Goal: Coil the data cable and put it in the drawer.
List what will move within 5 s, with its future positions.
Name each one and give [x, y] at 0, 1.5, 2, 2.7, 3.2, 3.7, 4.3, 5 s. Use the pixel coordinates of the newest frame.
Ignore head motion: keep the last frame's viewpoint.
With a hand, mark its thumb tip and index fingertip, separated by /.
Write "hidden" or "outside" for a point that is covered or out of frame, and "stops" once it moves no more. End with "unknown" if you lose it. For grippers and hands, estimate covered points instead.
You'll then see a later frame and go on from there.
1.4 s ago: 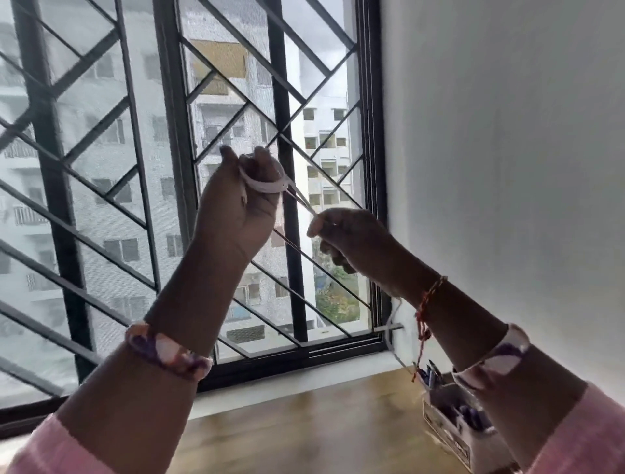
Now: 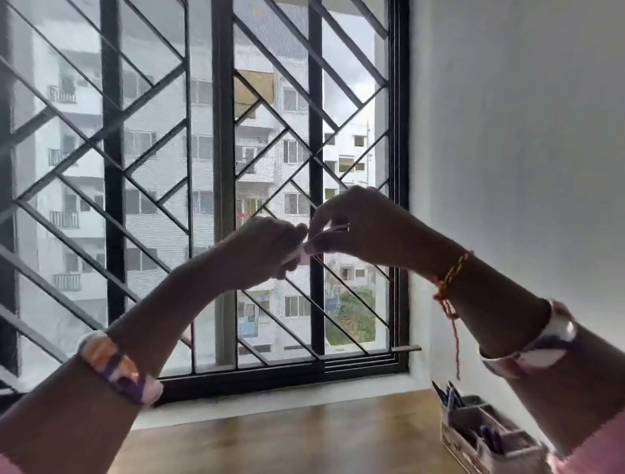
white data cable: [301, 248] [312, 214] [308, 206] [307, 239] [293, 230] [300, 235] [305, 245] [315, 291]
left hand: [313, 222]/[296, 264] [297, 189]/[328, 206] [292, 177]/[326, 191] [308, 215]/[315, 242] [306, 191]/[314, 215] [309, 240]/[297, 236] [306, 250]/[300, 243] [324, 293]/[319, 282]
right hand: [299, 246]/[304, 241] [322, 184]/[318, 216] [331, 214]/[311, 202] [319, 225]/[308, 211] [304, 203]/[287, 218] [305, 233]/[302, 216] [307, 251]/[313, 220] [321, 299]/[328, 269]

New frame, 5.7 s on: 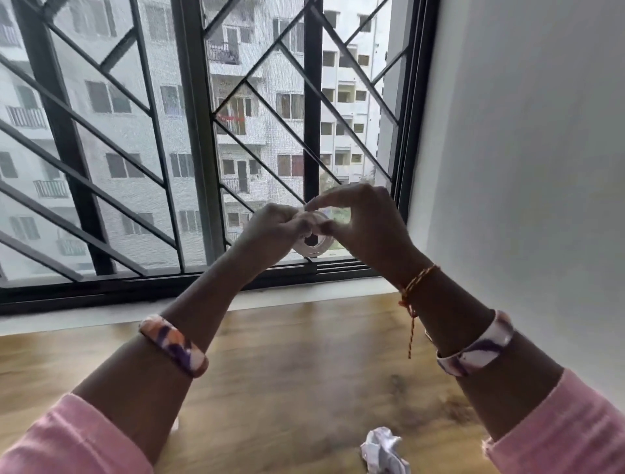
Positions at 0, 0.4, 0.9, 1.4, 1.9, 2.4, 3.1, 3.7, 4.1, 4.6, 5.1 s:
white data cable: [312, 235] [300, 223] [310, 209] [309, 210] [312, 217] [316, 220] [308, 222] [326, 189] [318, 196] [301, 205] [291, 208]
left hand: [315, 217]/[306, 238] [296, 214]/[299, 232] [303, 196]/[304, 202] [303, 198]/[304, 205] [317, 206]/[314, 224] [314, 222]/[317, 227] [307, 231]/[313, 235] [334, 202]/[335, 210] [327, 220]/[330, 205] [303, 200]/[309, 203] [296, 198]/[299, 209]
right hand: [309, 222]/[306, 201] [330, 182]/[329, 177] [320, 204]/[306, 216] [299, 224]/[300, 227] [312, 220]/[311, 216] [325, 228]/[338, 202] [311, 205]/[305, 204] [344, 163]/[329, 172] [317, 172]/[310, 181] [310, 191]/[309, 191] [304, 197]/[304, 196]

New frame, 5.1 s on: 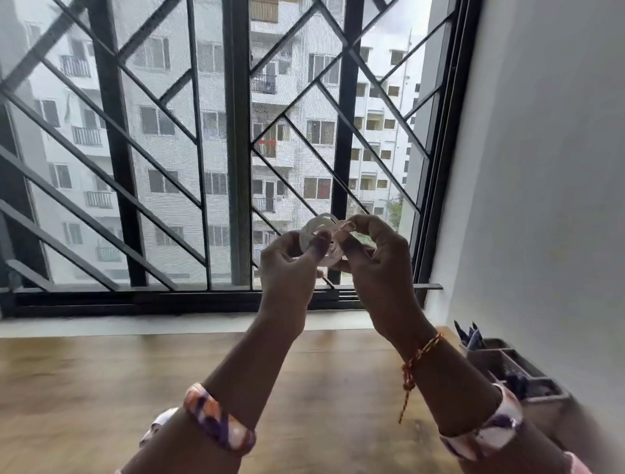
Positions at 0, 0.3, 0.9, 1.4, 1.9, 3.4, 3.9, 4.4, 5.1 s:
white data cable: [322, 239] [329, 239] [324, 249] [322, 281] [250, 351] hidden hidden hidden hidden
left hand: [328, 230]/[330, 241] [337, 227]/[344, 235] [330, 243]/[326, 238] [326, 276]/[335, 285] [216, 341]/[246, 352] unknown
right hand: [336, 230]/[337, 230] [342, 229]/[341, 229] [333, 241]/[329, 237] [339, 270]/[336, 269] [256, 329]/[259, 330] outside outside outside outside

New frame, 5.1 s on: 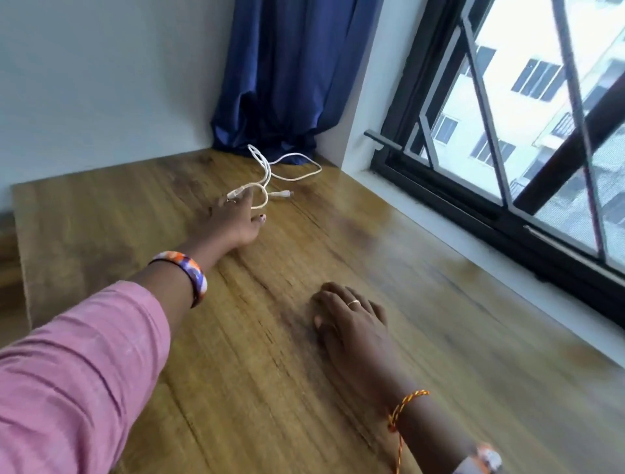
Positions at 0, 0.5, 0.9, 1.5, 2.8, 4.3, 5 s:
white data cable: [268, 178] [284, 299] outside hidden hidden hidden hidden
left hand: [262, 216]/[250, 193] [307, 448]/[326, 440] outside unknown
right hand: [319, 315]/[310, 291] [314, 365]/[312, 342] outside unknown

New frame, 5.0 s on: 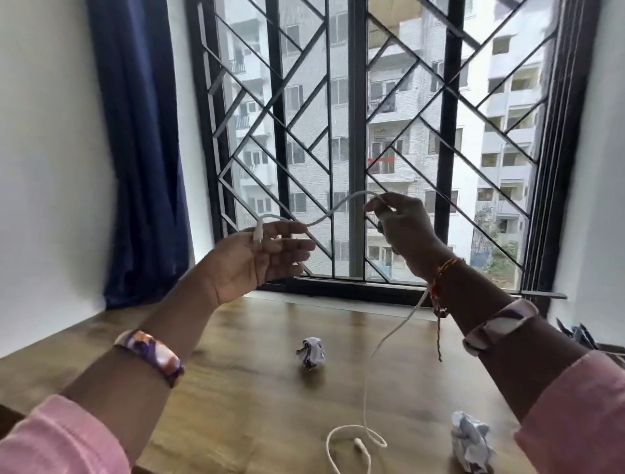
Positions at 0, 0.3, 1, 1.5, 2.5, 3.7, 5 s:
white data cable: [391, 293] [381, 285] [304, 212] [319, 177] [283, 192] [244, 177] [252, 177]
left hand: [284, 253]/[310, 235] [249, 208]/[287, 231] [245, 157]/[248, 154] [293, 192]/[296, 206] [273, 182]/[269, 185] [232, 174]/[227, 187] [239, 153]/[247, 174]
right hand: [379, 206]/[363, 209] [352, 198]/[341, 202] [299, 217]/[300, 220] [319, 165]/[323, 174] [295, 195]/[291, 204] [269, 150]/[267, 162] [288, 152]/[293, 170]

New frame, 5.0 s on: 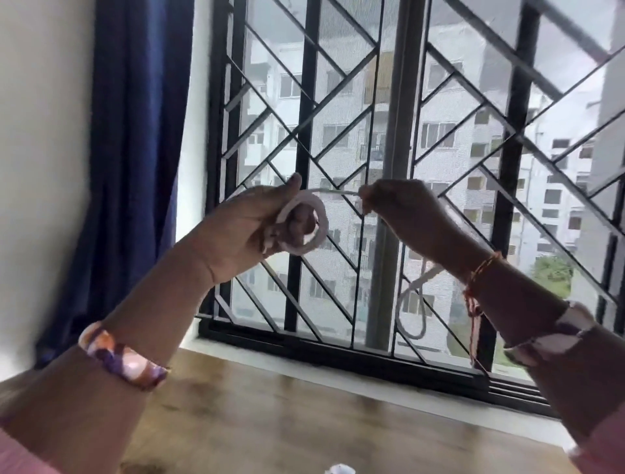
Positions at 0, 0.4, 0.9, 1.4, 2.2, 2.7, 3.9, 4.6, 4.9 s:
white data cable: [304, 221] [218, 192] [286, 257] [295, 186] [394, 247] [363, 208] [417, 214] [381, 248] [373, 260]
left hand: [299, 180]/[309, 219] [198, 183]/[203, 168] [291, 243]/[281, 271] [277, 163]/[293, 156] [411, 210]/[403, 248] [376, 200]/[376, 224] [401, 196]/[407, 187] [373, 213]/[356, 210] [379, 242]/[367, 258]
right hand: [358, 188]/[361, 216] [336, 252]/[342, 267] [372, 199]/[361, 216] [369, 238]/[372, 235] [412, 229]/[403, 232] [378, 230]/[376, 226] [425, 158]/[427, 189] [378, 223]/[367, 235] [371, 239]/[358, 237]

